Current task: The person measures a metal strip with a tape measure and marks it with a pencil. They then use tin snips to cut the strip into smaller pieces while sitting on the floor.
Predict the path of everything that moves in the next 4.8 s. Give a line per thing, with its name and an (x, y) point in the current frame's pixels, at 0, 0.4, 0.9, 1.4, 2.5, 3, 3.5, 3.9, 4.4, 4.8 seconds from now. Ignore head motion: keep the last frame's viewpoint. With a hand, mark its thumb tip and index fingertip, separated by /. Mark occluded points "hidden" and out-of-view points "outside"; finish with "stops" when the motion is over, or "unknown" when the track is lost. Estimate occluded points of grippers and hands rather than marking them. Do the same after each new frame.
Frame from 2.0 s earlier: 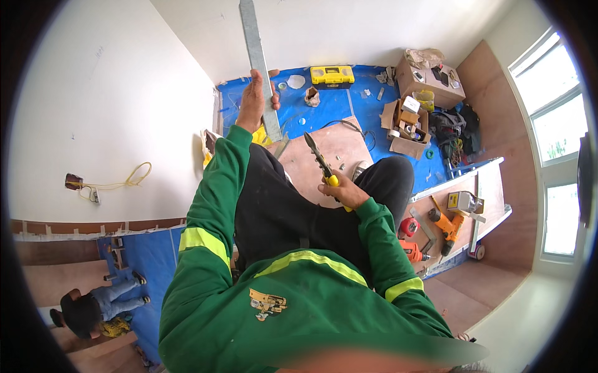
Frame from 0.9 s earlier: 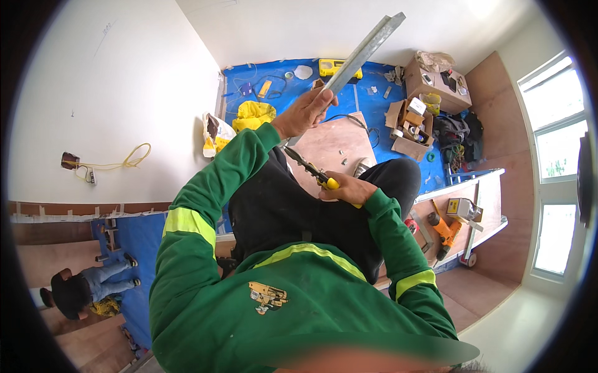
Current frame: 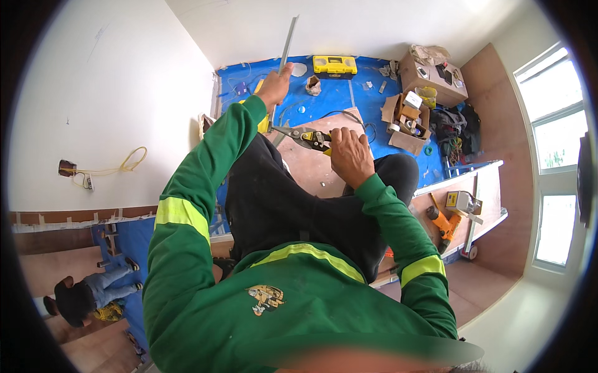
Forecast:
grey metal angle strip: (282, 70) (298, 64) (242, 46) (224, 47) (292, 66) (280, 67) (270, 66) (267, 66) (264, 74) (262, 82)
yellow-handled tin snips: (316, 140) (320, 180) (320, 170) (312, 162) (347, 169) (346, 167) (337, 168) (325, 171) (333, 162) (328, 161)
left hand: (292, 63)/(286, 86) (286, 67)/(307, 90) (216, 44)/(265, 35) (202, 56)/(251, 42) (290, 48)/(301, 64) (289, 52)/(286, 64) (283, 52)/(276, 64) (285, 55)/(274, 62) (269, 56)/(271, 65) (268, 64)/(268, 74)
right hand: (337, 145)/(337, 138) (328, 201)/(323, 205) (325, 198)/(309, 190) (304, 184)/(300, 184) (350, 198)/(348, 177) (343, 191)/(349, 170) (333, 190)/(329, 180) (319, 191)/(324, 188) (333, 185)/(336, 160) (325, 185)/(329, 167)

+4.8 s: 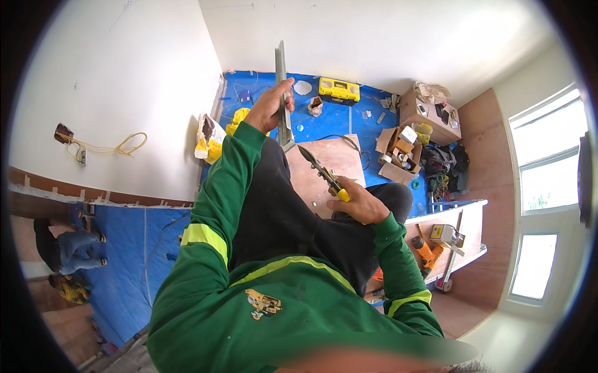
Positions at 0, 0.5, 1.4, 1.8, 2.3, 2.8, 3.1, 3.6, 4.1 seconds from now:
grey metal angle strip: (283, 95) (285, 81) (268, 76) (290, 75) (292, 89) (264, 111) (262, 114) (278, 114) (276, 130)
yellow-handled tin snips: (333, 182) (325, 185) (311, 187) (309, 202) (344, 192) (328, 150) (323, 153) (315, 179) (344, 120)
left hand: (293, 79)/(290, 88) (300, 70)/(293, 78) (285, 71)/(274, 78) (301, 85)/(299, 83) (304, 90)/(302, 93) (267, 87)/(266, 99) (263, 91)/(263, 102) (286, 100)/(285, 111) (264, 102)/(269, 109)
right hand: (328, 204)/(332, 187) (323, 210)/(315, 197) (299, 205)/(303, 201) (309, 226)/(302, 224) (339, 211)/(339, 198) (343, 169)/(356, 132) (332, 172)/(348, 136) (317, 198)/(321, 171) (341, 132)/(355, 110)

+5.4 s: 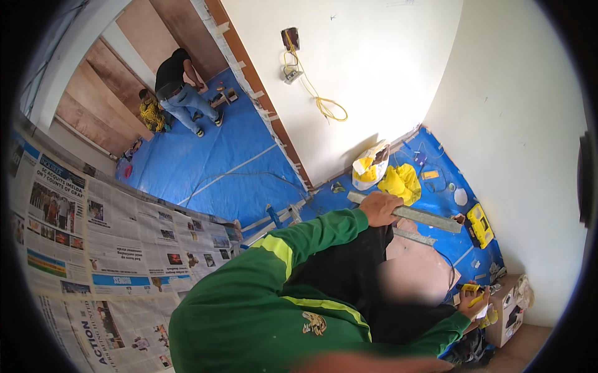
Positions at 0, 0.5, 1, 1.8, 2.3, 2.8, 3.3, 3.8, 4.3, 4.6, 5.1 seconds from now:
grey metal angle strip: (404, 212) (395, 209) stops
left hand: (397, 217)/(399, 207) (387, 213)/(386, 203) stops

